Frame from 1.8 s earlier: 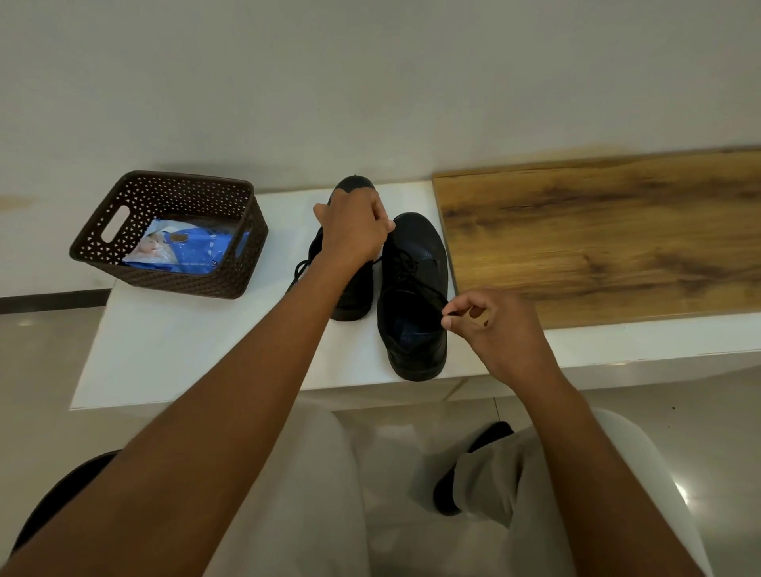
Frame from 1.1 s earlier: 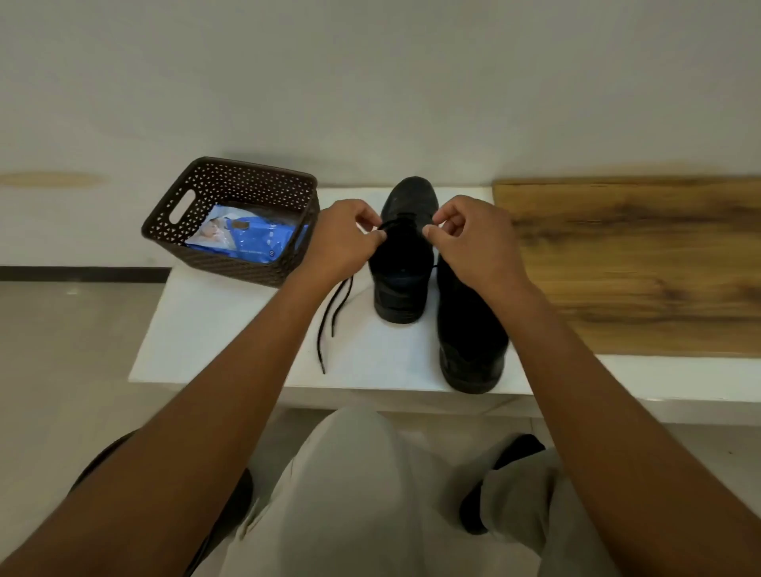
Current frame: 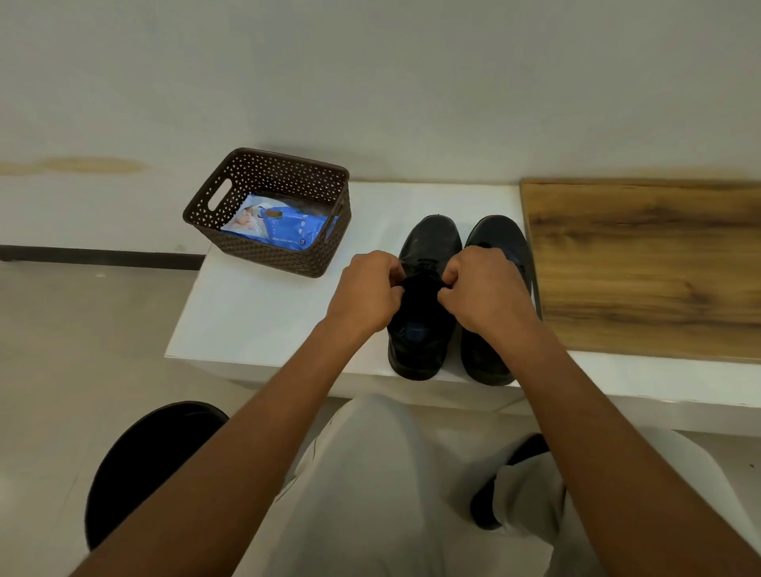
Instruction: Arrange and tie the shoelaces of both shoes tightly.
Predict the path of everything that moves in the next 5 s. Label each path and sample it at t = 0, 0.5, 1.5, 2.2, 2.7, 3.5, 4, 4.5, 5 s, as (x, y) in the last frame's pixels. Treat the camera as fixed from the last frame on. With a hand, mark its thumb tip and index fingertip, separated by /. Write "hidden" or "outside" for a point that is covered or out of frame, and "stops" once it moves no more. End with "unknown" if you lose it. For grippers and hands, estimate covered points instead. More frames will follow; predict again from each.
left hand: (399, 287)/(403, 280) (404, 291)/(403, 278) (406, 267)/(416, 254) (385, 251)/(396, 255) (386, 252)/(390, 261) (392, 253)/(399, 268) (407, 224)/(417, 238) (414, 237)/(418, 235) (418, 248)/(423, 244)
right hand: (448, 290)/(452, 301) (501, 202)/(503, 223) (446, 273)/(437, 254) (449, 282)/(461, 296) (452, 290)/(464, 302) (464, 247)/(454, 264) (455, 233)/(444, 240) (450, 237)/(441, 229) (448, 245)/(447, 235)

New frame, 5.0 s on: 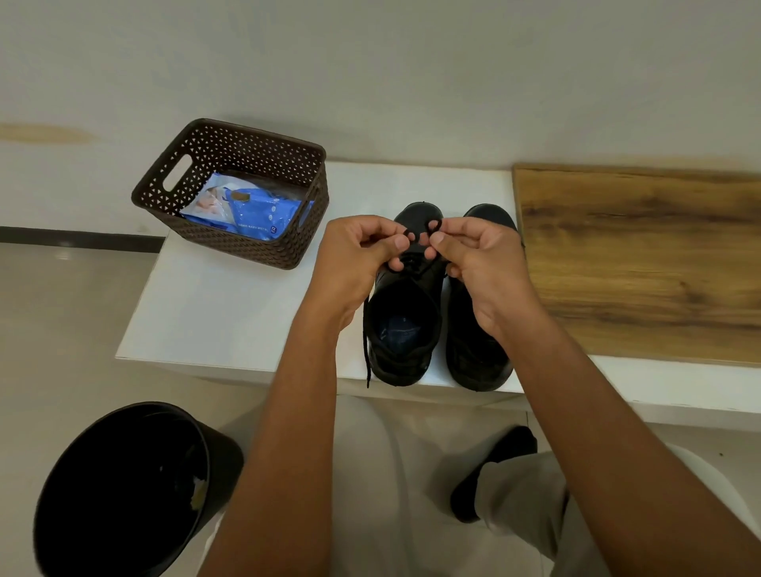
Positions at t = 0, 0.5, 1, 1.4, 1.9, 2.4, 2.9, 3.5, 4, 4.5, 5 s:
black lace-up shoe: (405, 293) (406, 294) (413, 294) (412, 295) (409, 295) (412, 293) (412, 293) (417, 295) (429, 296) (430, 300) (423, 297)
black lace-up shoe: (479, 297) (479, 297) (479, 297) (479, 297) (479, 297) (479, 297) (479, 297) (493, 301) (501, 302) (501, 306) (495, 303)
left hand: (402, 242)/(408, 237) (409, 242)/(405, 236) (404, 252)/(407, 253) (405, 245)/(396, 246) (399, 241)/(397, 241) (368, 246)/(377, 246) (368, 240)/(365, 232) (388, 293)/(399, 271) (406, 296)/(411, 269) (422, 256)/(399, 216) (406, 289)/(387, 247)
right hand: (436, 239)/(435, 226) (422, 236)/(413, 234) (427, 234)/(420, 243) (437, 247)/(420, 231) (410, 259)/(413, 252) (463, 298)/(458, 304) (505, 288)/(510, 275) (517, 309)/(518, 292) (518, 315)/(524, 295) (458, 311)/(495, 273) (460, 295)/(464, 288)

